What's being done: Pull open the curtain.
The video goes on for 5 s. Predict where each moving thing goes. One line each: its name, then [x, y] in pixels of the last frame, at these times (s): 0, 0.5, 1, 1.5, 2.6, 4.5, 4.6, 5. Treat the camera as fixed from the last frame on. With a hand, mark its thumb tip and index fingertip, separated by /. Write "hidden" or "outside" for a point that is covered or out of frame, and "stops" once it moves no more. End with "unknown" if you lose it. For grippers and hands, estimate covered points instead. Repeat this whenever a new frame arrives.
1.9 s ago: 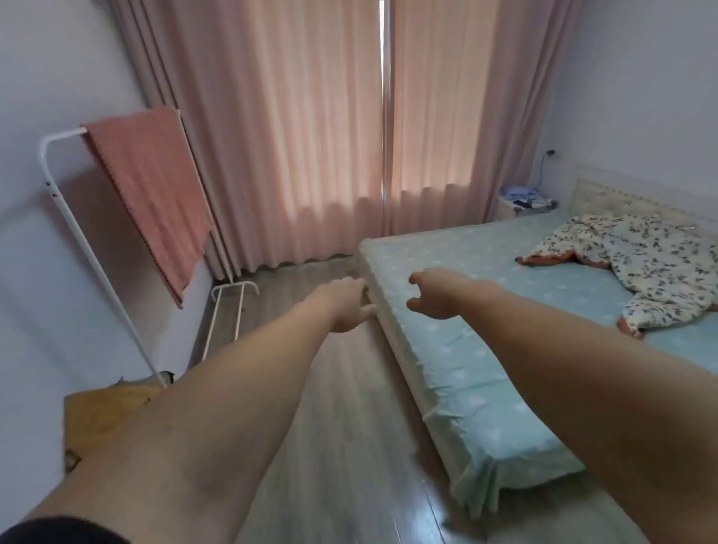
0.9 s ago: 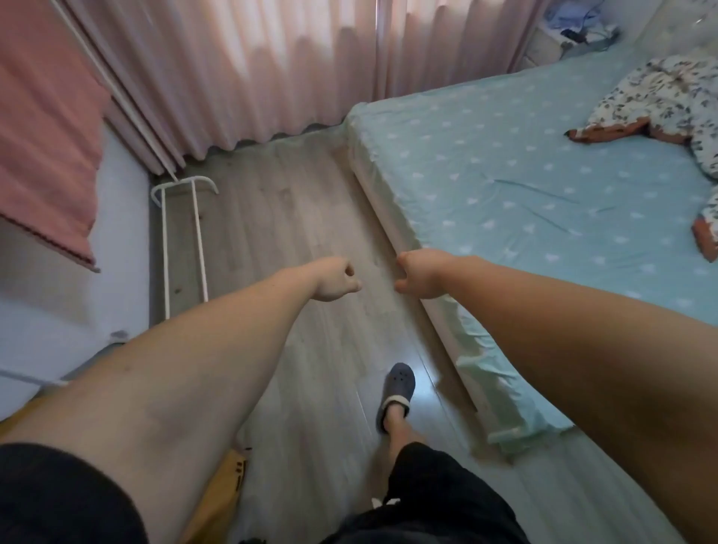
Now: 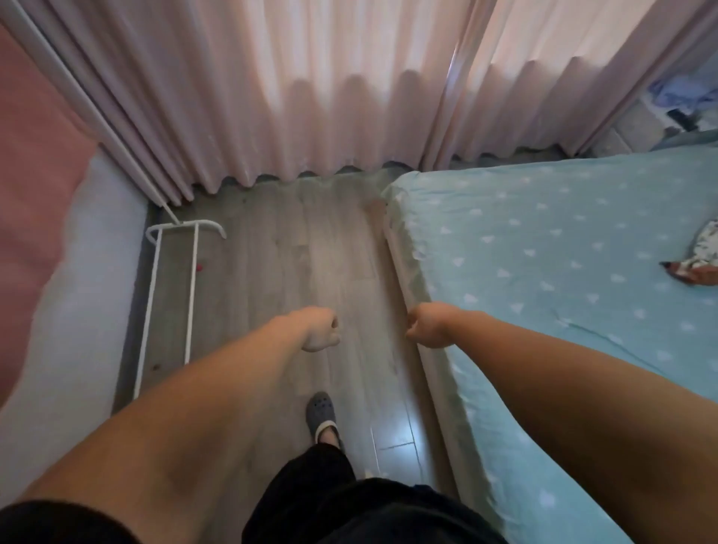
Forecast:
pink curtain panel: [264, 84] [264, 84] [264, 84] [264, 84] outside hidden outside outside
left hand: [340, 335]/[331, 327] [344, 213]/[337, 211] [375, 113]/[367, 117] [397, 51]/[391, 59] outside unknown
right hand: [408, 333]/[416, 326] [404, 218]/[411, 224] [418, 116]/[422, 125] [432, 56]/[438, 65] outside unknown

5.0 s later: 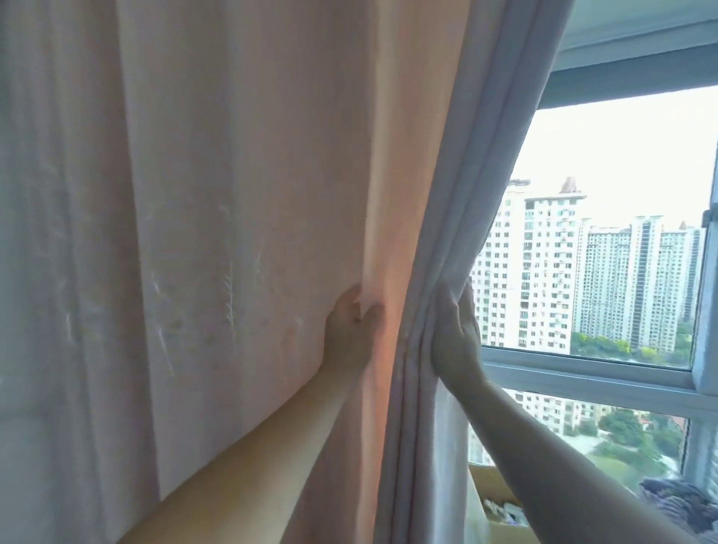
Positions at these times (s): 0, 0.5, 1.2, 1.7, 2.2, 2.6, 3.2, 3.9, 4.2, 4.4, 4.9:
pink curtain panel: [292, 247] [260, 248] [203, 255] [195, 261] [157, 257] [155, 257] [116, 250] [86, 228] [52, 220] [47, 216] [67, 252]
left hand: [379, 307]/[364, 288] [346, 321]/[370, 315] [258, 330]/[283, 307] [176, 300]/[150, 291] [165, 291]/[189, 298] [106, 305]/[91, 298] [69, 294]/[55, 282] [45, 255]/[84, 253] [20, 245]/[48, 255] [38, 239]/[27, 241] [87, 264]/[47, 243]
right hand: [449, 282]/[444, 264] [338, 299]/[359, 265] [264, 298]/[280, 278] [225, 305]/[237, 283] [164, 293]/[178, 267] [175, 294]/[181, 272] [123, 289]/[125, 268] [83, 257]/[105, 236] [39, 267]/[38, 254] [49, 272]/[37, 255] [88, 295]/[83, 273]

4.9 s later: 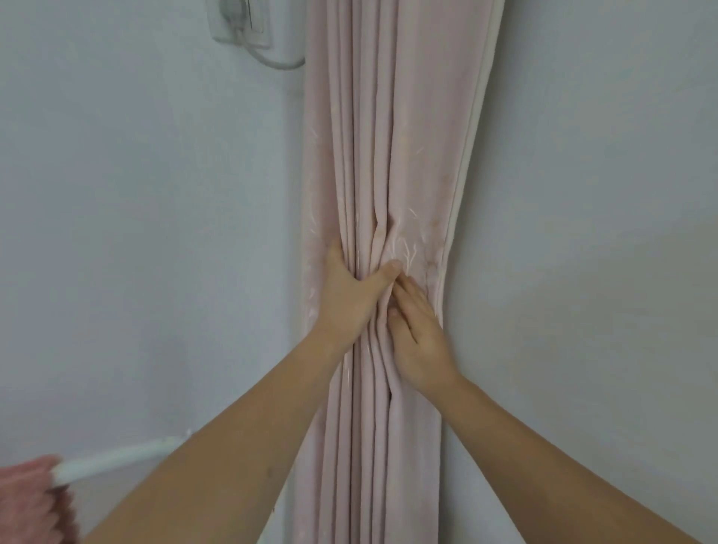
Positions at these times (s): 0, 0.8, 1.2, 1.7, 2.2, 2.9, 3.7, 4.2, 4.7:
pink curtain panel: [376, 241] [366, 364] [366, 364] hidden hidden hidden hidden hidden hidden
left hand: [400, 262]/[357, 228] outside/[514, 384] unknown
right hand: [394, 306]/[390, 272] outside unknown

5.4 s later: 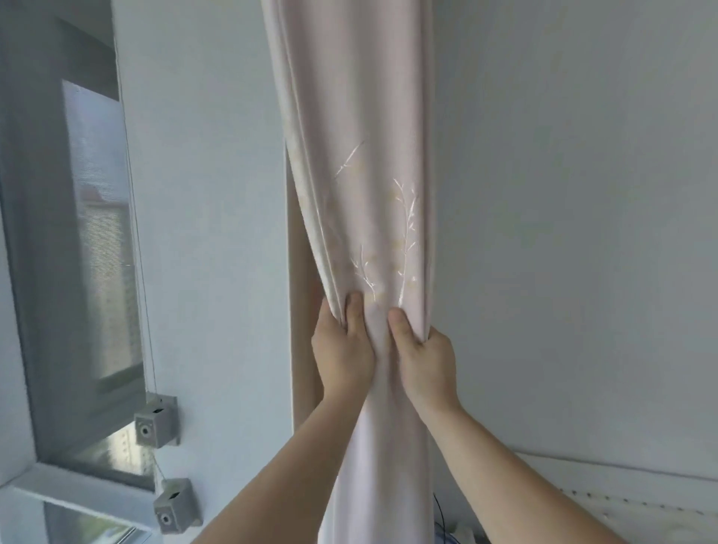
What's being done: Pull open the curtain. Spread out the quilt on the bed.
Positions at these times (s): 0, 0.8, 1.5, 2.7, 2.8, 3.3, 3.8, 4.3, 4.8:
pink curtain panel: [370, 258] [372, 260] [375, 245] [378, 239] [381, 250] outside stops
left hand: [349, 294]/[362, 299] [361, 273]/[347, 275] [386, 258]/[378, 263] [395, 238]/[376, 240] [398, 255]/[370, 249] [478, 377]/[461, 344] [647, 537]/[618, 495] outside outside
right hand: [393, 311]/[391, 344] [387, 277]/[387, 282] [410, 260]/[413, 272] [414, 252]/[420, 265] [415, 261]/[426, 269] [508, 389]/[520, 394] outside outside outside

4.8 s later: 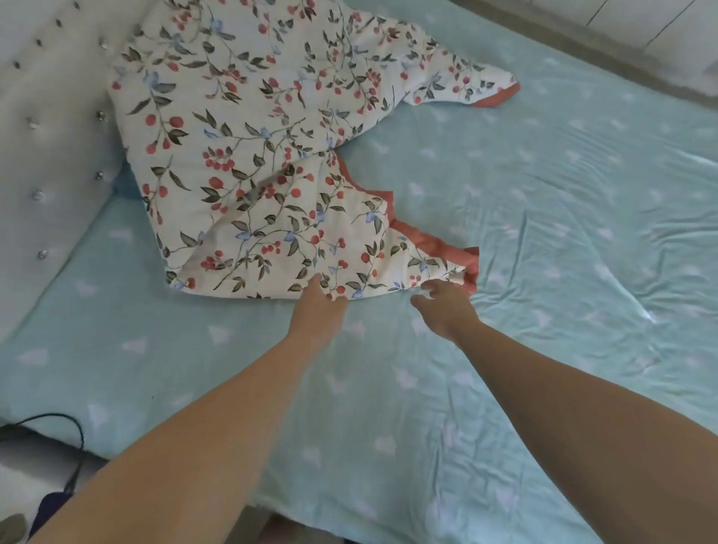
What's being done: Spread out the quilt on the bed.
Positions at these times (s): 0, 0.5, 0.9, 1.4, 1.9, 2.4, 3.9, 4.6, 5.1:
floral quilt with orange backing: [275, 135] [302, 239] [308, 237] [367, 251] [391, 488] hidden hidden outside hidden
left hand: [341, 295]/[322, 275] [348, 315]/[340, 280] [366, 287]/[368, 299] [378, 343]/[368, 355] [386, 489]/[346, 441] outside outside outside outside
right hand: [413, 298]/[421, 288] [396, 286]/[413, 267] [382, 325]/[388, 330] [418, 359]/[415, 378] [465, 516]/[455, 488] outside outside outside outside

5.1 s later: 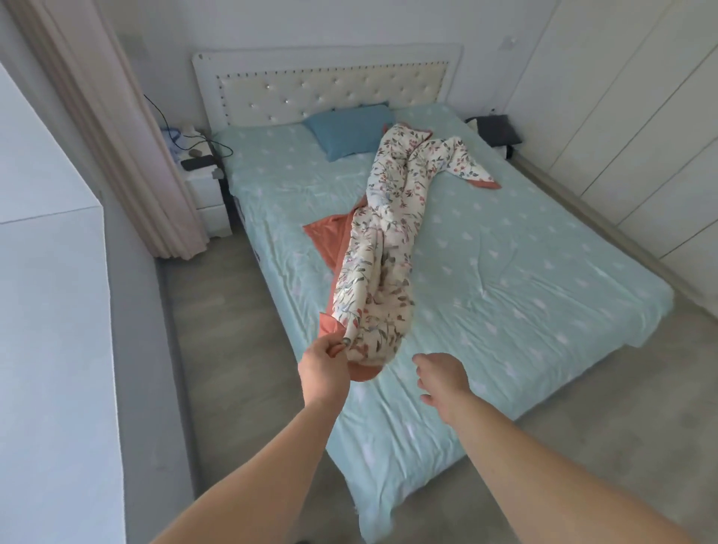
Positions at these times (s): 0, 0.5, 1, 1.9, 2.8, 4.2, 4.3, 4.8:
floral quilt with orange backing: [384, 230] [421, 245] [451, 255] [452, 281] [423, 290] [407, 259] stops
left hand: [334, 352]/[345, 334] [442, 393]/[453, 369] [460, 359]/[465, 365] [450, 384]/[436, 417] [421, 414]/[414, 420] [295, 241]/[299, 246] [277, 227]/[282, 232] [272, 204]/[274, 207]
right hand: [417, 361]/[419, 371] [438, 349]/[436, 358] [484, 373]/[476, 371] [518, 360]/[507, 366] [557, 433]/[559, 445] [344, 271]/[346, 276] [329, 255]/[332, 263] [311, 223]/[316, 234]

